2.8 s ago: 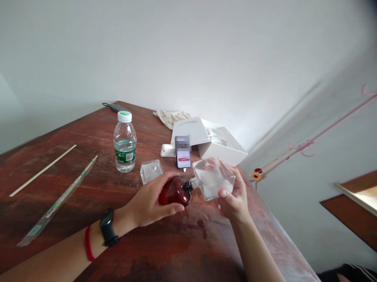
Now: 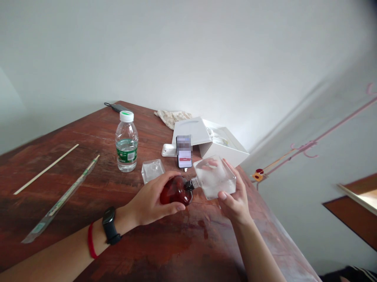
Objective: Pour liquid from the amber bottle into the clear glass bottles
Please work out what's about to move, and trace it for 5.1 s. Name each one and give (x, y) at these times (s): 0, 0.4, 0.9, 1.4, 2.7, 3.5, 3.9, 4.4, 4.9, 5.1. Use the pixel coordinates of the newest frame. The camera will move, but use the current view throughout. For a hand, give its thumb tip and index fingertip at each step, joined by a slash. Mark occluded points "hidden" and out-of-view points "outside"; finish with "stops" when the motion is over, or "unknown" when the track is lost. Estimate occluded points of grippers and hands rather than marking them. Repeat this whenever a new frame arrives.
amber bottle: (175, 192) (175, 192) (176, 194) (178, 196) (179, 201) (179, 203) (179, 202) (178, 204) stops
square clear glass bottle: (214, 179) (214, 178) (215, 180) (219, 182) (221, 187) (222, 190) (220, 188) stops
left hand: (186, 209)/(182, 176) (186, 210)/(182, 177) (186, 211)/(183, 177) (187, 219)/(183, 178) (187, 219)/(185, 180) (187, 225)/(185, 182) (185, 223)/(184, 182) stops
right hand: (219, 192)/(224, 161) (220, 191)/(224, 161) (221, 192)/(223, 163) (225, 197)/(227, 165) (223, 202)/(228, 162) (221, 208)/(228, 160) (219, 208)/(224, 157) (217, 208)/(218, 154) (217, 210)/(214, 154) (217, 212)/(213, 155)

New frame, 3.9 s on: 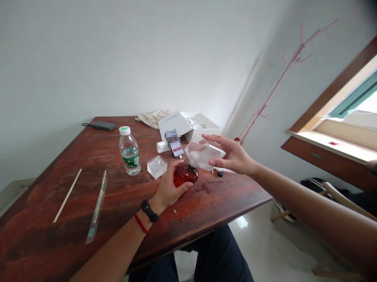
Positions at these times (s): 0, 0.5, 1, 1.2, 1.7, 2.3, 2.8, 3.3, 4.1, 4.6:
square clear glass bottle: (204, 154) (203, 153) (202, 153) (203, 154) (205, 155) (207, 157) (207, 166) (195, 155) stops
left hand: (193, 183)/(184, 163) (192, 183)/(183, 162) (191, 183)/(184, 163) (191, 184)/(184, 163) (193, 185)/(185, 165) (192, 182)/(184, 164) (193, 181)/(185, 164) (194, 183)/(186, 164) (198, 189)/(189, 167) (198, 189)/(189, 168)
right hand: (207, 165)/(201, 136) (205, 164)/(197, 136) (206, 165)/(195, 137) (206, 166)/(195, 137) (209, 163)/(202, 138) (211, 164)/(210, 146) (209, 174)/(207, 153) (192, 161)/(199, 151) (191, 161)/(195, 150) (190, 162)/(197, 153)

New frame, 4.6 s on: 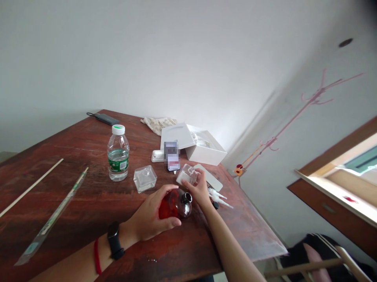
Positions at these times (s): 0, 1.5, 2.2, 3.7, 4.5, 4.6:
amber bottle: (175, 205) (175, 205) (176, 206) (176, 209) (167, 194) (164, 192)
square clear glass bottle: (145, 179) (145, 179) (145, 179) (155, 178) (176, 174) (179, 172)
left hand: (182, 225)/(179, 191) (181, 223)/(177, 190) (183, 226)/(179, 191) (182, 237)/(180, 192) (168, 208)/(167, 179) (167, 206)/(163, 176)
right hand: (183, 181)/(193, 172) (194, 172)/(197, 167) (181, 178)/(182, 191) (153, 191)/(157, 169) (172, 186)/(178, 168) (175, 184)/(180, 167)

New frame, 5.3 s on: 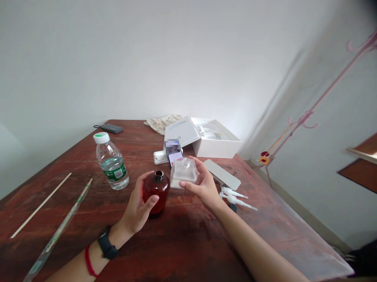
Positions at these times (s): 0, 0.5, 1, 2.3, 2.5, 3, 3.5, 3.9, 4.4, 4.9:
square clear glass bottle: (184, 173) (177, 178) (173, 180) (173, 178) (173, 178) (182, 170) (194, 162) (193, 163) (195, 165) (195, 166)
left hand: (158, 193)/(153, 174) (158, 189)/(152, 173) (154, 186)/(151, 174) (158, 189)/(155, 174) (158, 189)/(155, 175) stops
right hand: (180, 183)/(188, 159) (178, 191)/(186, 164) (177, 194)/(183, 165) (179, 185)/(184, 164) (180, 186)/(185, 164) (190, 175)/(193, 157) (204, 167)/(201, 155) (211, 163)/(201, 154) (216, 160)/(200, 157) (214, 160)/(197, 159)

